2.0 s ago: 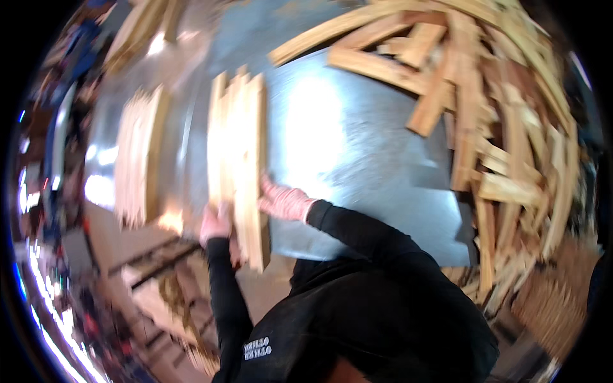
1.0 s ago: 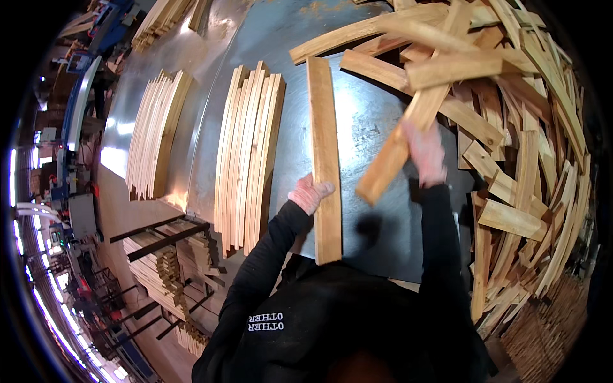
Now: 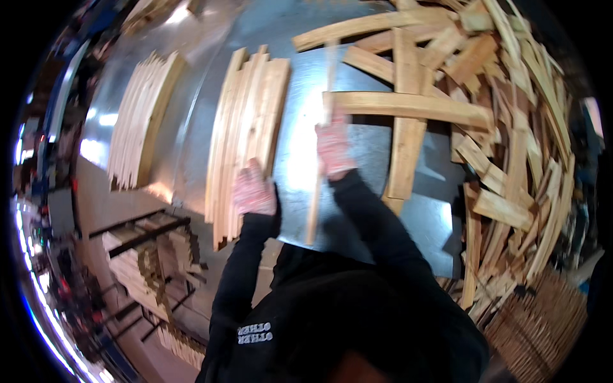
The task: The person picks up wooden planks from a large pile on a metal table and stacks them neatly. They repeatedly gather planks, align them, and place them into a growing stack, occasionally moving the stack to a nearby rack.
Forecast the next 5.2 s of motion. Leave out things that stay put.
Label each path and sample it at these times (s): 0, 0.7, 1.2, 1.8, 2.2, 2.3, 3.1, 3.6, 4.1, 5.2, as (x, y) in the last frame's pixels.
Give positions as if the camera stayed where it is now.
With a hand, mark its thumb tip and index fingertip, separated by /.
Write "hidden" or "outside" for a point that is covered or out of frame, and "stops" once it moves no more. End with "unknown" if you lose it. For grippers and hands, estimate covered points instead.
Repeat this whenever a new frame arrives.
bundle of aligned curved planks: (239, 144) (239, 144) (239, 144) (239, 144) (239, 144) (239, 144) (239, 144) (239, 144) (239, 144) (253, 144)
curved pale wooden plank: (323, 144) (361, 123) (256, 118) (206, 118) (208, 122) (202, 121) (177, 137) (126, 123) (125, 128) (125, 128)
curved golden wooden plank: (410, 105) (410, 105) (377, 134) (302, 141) (325, 141) (326, 135) (187, 135) (131, 123) (131, 129) (131, 129)
curved tan wooden plank: (406, 115) (406, 115) (406, 115) (406, 115) (406, 115) (406, 115) (406, 115) (405, 149) (295, 130) hidden
knotty wooden plank: (426, 90) (426, 90) (426, 90) (426, 90) (426, 90) (426, 90) (426, 90) (426, 90) (422, 86) (272, 129)
left hand: (274, 181)/(252, 162) (327, 196)/(319, 177) (271, 190)/(260, 181) (202, 183)/(190, 170) (200, 181)/(191, 171) (194, 181)/(187, 173) (190, 190)/(180, 186) (131, 163)/(120, 160) (291, 210)/(294, 190) (224, 117)/(208, 113)
right hand: (315, 127)/(327, 106) (357, 161)/(355, 132) (392, 186)/(392, 158) (292, 179)/(324, 150) (317, 168)/(330, 153) (328, 154)/(338, 147) (186, 109)/(172, 100) (384, 180)/(407, 164) (398, 116)/(418, 95) (288, 108)/(309, 101)

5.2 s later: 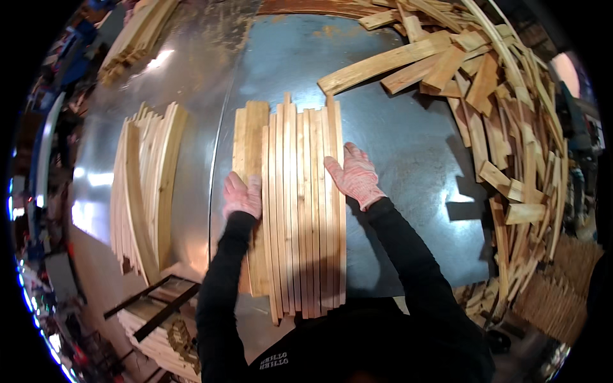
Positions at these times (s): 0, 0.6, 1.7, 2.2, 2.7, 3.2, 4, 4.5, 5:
bundle of aligned curved planks: (292, 206) (294, 187) (231, 192) (211, 189) (195, 191) (195, 191) (177, 195) (156, 180) (156, 180)
curved pale wooden plank: (131, 201) (131, 201) (131, 201) (130, 193) (131, 187) (139, 193) (125, 212) (121, 199) (121, 199)
curved golden wooden plank: (138, 201) (138, 201) (138, 201) (135, 192) (136, 185) (144, 192) (130, 209) (125, 198) (125, 198)
knotty wooden plank: (335, 196) (342, 182) (258, 188) hidden hidden hidden hidden hidden hidden
long pale wooden plank: (385, 62) (385, 62) (385, 62) (385, 62) (385, 62) (385, 62) (385, 62) (385, 62) (355, 100)
left hand: (252, 179)/(228, 174) (262, 157)/(251, 131) (196, 229)/(190, 232) (139, 220)/(118, 219) (131, 213)/(120, 210) (162, 283)/(167, 282) (127, 235)/(111, 222) (140, 247)/(123, 238) (181, 223)/(166, 206)
right hand: (331, 165)/(345, 152) (326, 141)/(333, 122) (241, 243)/(268, 202) (198, 234)/(224, 194) (163, 137)/(175, 121) (151, 105)/(161, 81) (181, 197)/(200, 174) (242, 151)/(241, 128) (320, 138)/(303, 130)

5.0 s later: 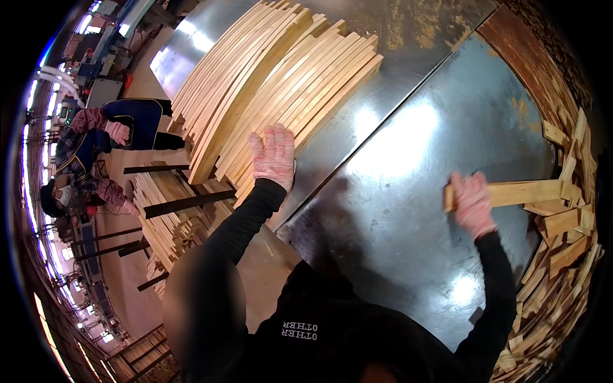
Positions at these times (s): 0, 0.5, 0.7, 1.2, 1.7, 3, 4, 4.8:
long pale wooden plank: (508, 194) (332, 131) (338, 124) (341, 143) (322, 133) (258, 106) hidden hidden
curved brownish wooden plank: hidden (421, 137) (432, 193) (376, 200) (355, 180) (279, 109) hidden hidden
wide tan wooden plank: hidden hidden hidden hidden hidden hidden (533, 244) (361, 196)
left hand: (294, 158)/(293, 133) (307, 160)/(312, 146) (315, 160)/(315, 144) (325, 182)/(333, 154) (310, 170)/(296, 136) (235, 133)/(225, 109) (513, 234)/(509, 202) (369, 229)/(359, 191)
right hand: (465, 197)/(461, 179) (417, 161)/(434, 114) (424, 130)/(448, 109) (377, 195)/(387, 193) (365, 157)/(378, 160) (281, 110)/(266, 108) (512, 259)/(530, 261) (476, 298)/(500, 296)

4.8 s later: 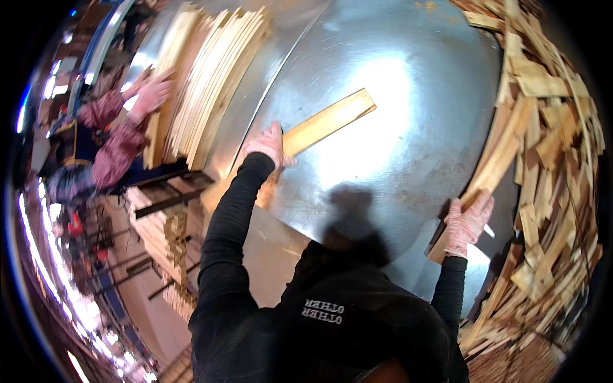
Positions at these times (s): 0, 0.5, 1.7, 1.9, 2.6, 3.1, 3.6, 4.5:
wide tan wooden plank: (297, 142) (465, 225) hidden hidden hidden (457, 193) stops
smooth curved wooden plank: (493, 168) (506, 175) hidden hidden hidden hidden hidden hidden
reddish wooden plank: hidden hidden (432, 314) (415, 290) (418, 318) (450, 380) (538, 298) (492, 159)
yellowish wooden plank: hidden hidden hidden hidden hidden (569, 260) (503, 214) (419, 162)
left hand: (298, 159)/(279, 130) (494, 186)/(492, 169) (520, 342)/(525, 347) (524, 325)/(527, 331) (543, 317)/(545, 322) (548, 295)/(556, 297) (433, 292)/(436, 275) (378, 222)/(391, 222)
right hand: (454, 202)/(483, 191) (422, 271)/(433, 261) (437, 321)/(433, 319) (408, 294)/(400, 299) (416, 319)/(416, 314) (441, 376)/(454, 367) (491, 315)/(493, 298) (462, 177)/(502, 172)

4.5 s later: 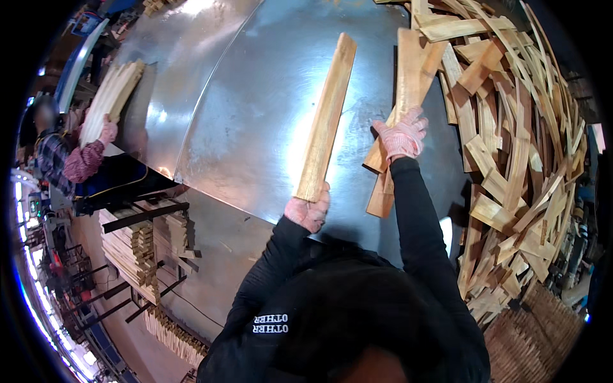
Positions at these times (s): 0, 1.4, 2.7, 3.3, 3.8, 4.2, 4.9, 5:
wide tan wooden plank: (388, 163) (388, 163) (388, 163) (243, 101) stops
reddish wooden plank: (407, 101) (357, 104) (254, 115) (243, 98) (234, 103) stops
yellowish wooden plank: (328, 117) (279, 92) (240, 110) (232, 93) (225, 101) stops
long curved wooden plank: hidden (432, 93) (432, 93) (432, 93) (444, 99) (368, 68) (366, 106) (363, 109)
flat golden wooden plank: hidden hidden hidden hidden hidden hidden (363, 104) (352, 112)
left hand: (304, 183)/(318, 181) (281, 153)/(287, 146) (238, 171)/(236, 160) (234, 159)/(211, 137) (256, 160)/(242, 137) (371, 148)/(367, 129) (349, 110)/(344, 111) (345, 140)/(335, 134)
right hand: (382, 126)/(423, 110) (359, 137)/(345, 131) (315, 138)/(341, 132) (231, 180)/(241, 161) (433, 105)/(451, 95) (361, 86)/(379, 88) (338, 183)/(357, 176) (334, 190)/(348, 178)

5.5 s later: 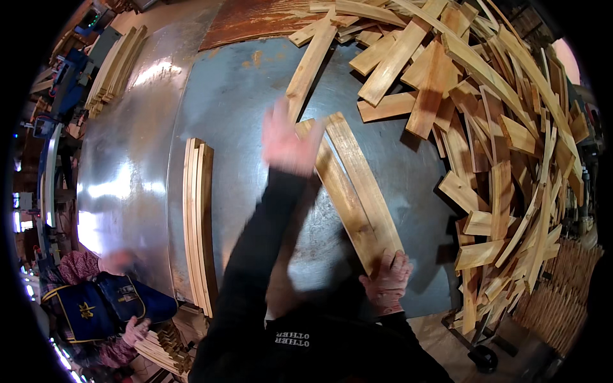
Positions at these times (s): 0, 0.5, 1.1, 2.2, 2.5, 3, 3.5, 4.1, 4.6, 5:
long curved wooden plank: (369, 187) (379, 181) (302, 206) hidden hidden hidden hidden hidden hidden hidden
light wooden plank: (308, 69) (300, 144) (302, 213) (503, 348) (503, 348) (503, 348) (503, 348) (503, 348) (273, 243) (307, 249)
loose bunch of wooden planks: hidden hidden (491, 207) (506, 233) (513, 240) (484, 238) (467, 216) (435, 180) (426, 151) (426, 151)
thin curved wooden plank: hidden hidden hidden hidden hidden hidden (326, 142) (326, 142) (291, 94) (321, 203)
left hand: (322, 133)/(295, 118) (294, 199)/(295, 198) (314, 265)/(304, 254) (441, 253)/(443, 244) (473, 256)/(472, 244) (401, 250)/(398, 235) (394, 209)/(367, 200) (369, 201)/(363, 198) (286, 257)/(250, 249) (337, 284)/(309, 268)
right hand: (366, 277)/(391, 248) (372, 272)/(380, 252) (319, 268)/(318, 252) (518, 263)/(530, 257) (515, 261)/(531, 254) (482, 253)/(480, 253) (479, 261)/(494, 235) (404, 193)/(413, 163) (328, 144)/(336, 129) (335, 243)/(336, 227)

